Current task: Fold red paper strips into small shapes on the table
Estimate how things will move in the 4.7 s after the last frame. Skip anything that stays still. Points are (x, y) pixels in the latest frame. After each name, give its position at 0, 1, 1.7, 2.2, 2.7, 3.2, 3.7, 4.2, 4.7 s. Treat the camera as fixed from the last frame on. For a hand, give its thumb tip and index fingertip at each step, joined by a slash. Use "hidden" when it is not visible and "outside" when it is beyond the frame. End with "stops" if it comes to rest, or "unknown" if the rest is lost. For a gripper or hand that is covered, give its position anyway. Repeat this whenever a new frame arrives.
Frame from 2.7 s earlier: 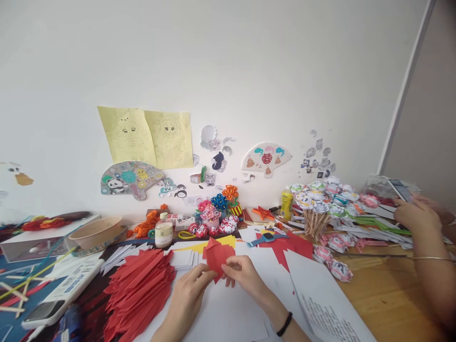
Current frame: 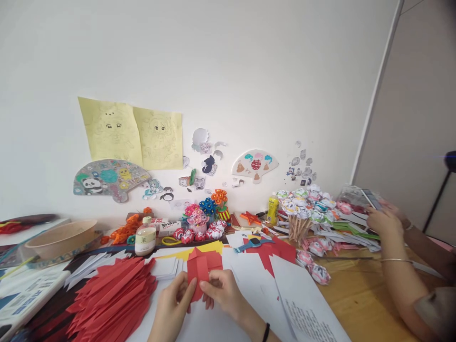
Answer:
red folded paper piece: (198, 272) (201, 268) (203, 265) (203, 267) (203, 267) (206, 264) (203, 268) (204, 264) (208, 271)
left hand: (198, 280)/(190, 295) (208, 290)/(202, 300) (209, 290)/(204, 298) (208, 287)/(206, 298) (206, 285)/(200, 298) (201, 289)/(199, 282) (188, 289)/(199, 291) (196, 279)/(194, 267) (196, 278)/(196, 291)
right hand: (201, 281)/(206, 294) (203, 278)/(209, 288) (204, 275)/(207, 286) (205, 278)/(208, 288) (206, 273)/(210, 292) (208, 270)/(211, 284) (206, 274)/(212, 289) (204, 278)/(201, 288) (199, 286)/(195, 289)

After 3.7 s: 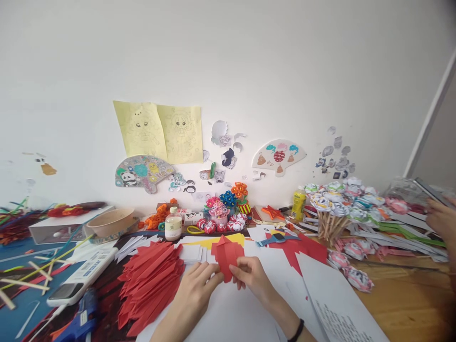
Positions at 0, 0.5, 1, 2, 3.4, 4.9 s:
left hand: (214, 276)/(224, 279) (220, 267)/(218, 256) (221, 267)/(221, 279) (223, 270)/(221, 285) (227, 269)/(227, 285) (222, 269)/(222, 282)
right hand: (231, 264)/(236, 279) (228, 268)/(225, 276) (225, 275)/(220, 277) (227, 269)/(226, 276) (230, 268)/(231, 277) (229, 269)/(228, 280)

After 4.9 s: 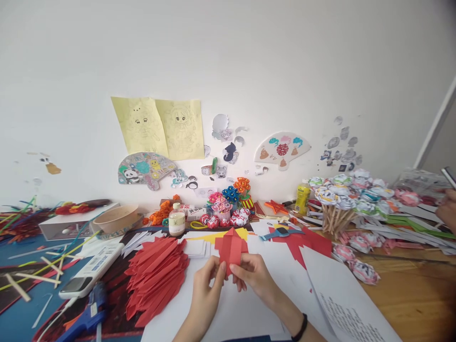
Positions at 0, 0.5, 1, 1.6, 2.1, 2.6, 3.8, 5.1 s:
left hand: (226, 264)/(225, 277) (226, 265)/(226, 278) (226, 267)/(226, 280) (227, 267)/(228, 280) (226, 266)/(226, 279) (226, 266)/(227, 279) (234, 272)/(231, 284) (231, 269)/(229, 281)

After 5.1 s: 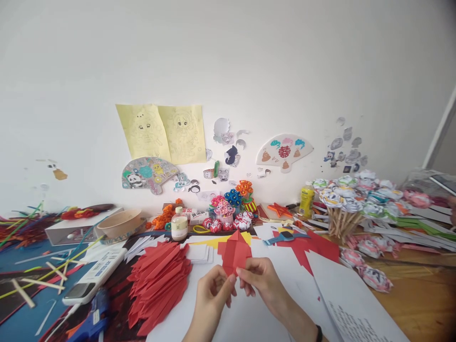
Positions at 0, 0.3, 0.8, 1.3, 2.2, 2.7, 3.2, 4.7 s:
red folded paper piece: (235, 254) (235, 257) (234, 256) (240, 255) (238, 259) (240, 259) (240, 261) (242, 264)
right hand: (238, 268)/(240, 282) (239, 274)/(244, 285) (237, 272)/(237, 280) (239, 272)/(237, 280) (238, 274)/(239, 282) (240, 271)/(241, 280) (236, 278)/(237, 284) (247, 282)/(248, 286)

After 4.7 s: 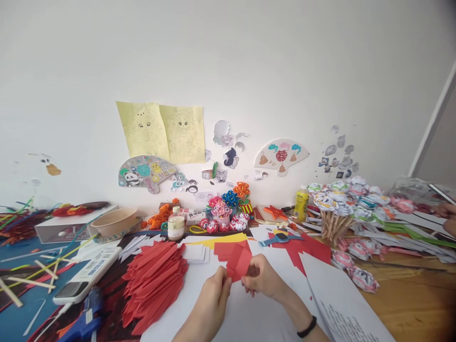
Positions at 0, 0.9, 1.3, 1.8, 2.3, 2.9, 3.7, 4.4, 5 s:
red folded paper piece: (239, 263) (234, 264) (228, 271) (228, 283) (228, 285) (227, 284) (229, 284) stops
left hand: (232, 275)/(226, 289) (228, 272)/(221, 286) (219, 269)/(216, 280) (217, 278)/(221, 276) (216, 278)/(222, 276) (215, 277)/(220, 280) (214, 277)/(223, 280) (224, 284)/(220, 288) (223, 282)/(222, 286)
right hand: (243, 280)/(244, 284) (239, 272)/(233, 271) (238, 267)/(242, 270) (237, 280)/(238, 277) (235, 281)/(238, 279) (236, 277)/(234, 274) (240, 273)/(235, 279) (242, 274)/(237, 283) (243, 270)/(241, 279)

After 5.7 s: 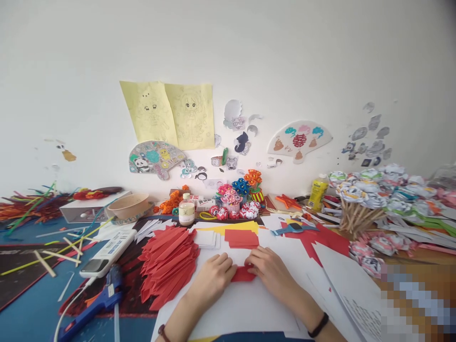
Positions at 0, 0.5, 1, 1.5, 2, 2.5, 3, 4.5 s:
right hand: (251, 264)/(247, 268) (251, 264)/(251, 274) (249, 265)/(250, 272) (250, 267)/(251, 276) (251, 268)/(251, 276) (257, 272)/(248, 269) (253, 273)/(243, 268) (253, 269)/(254, 275)

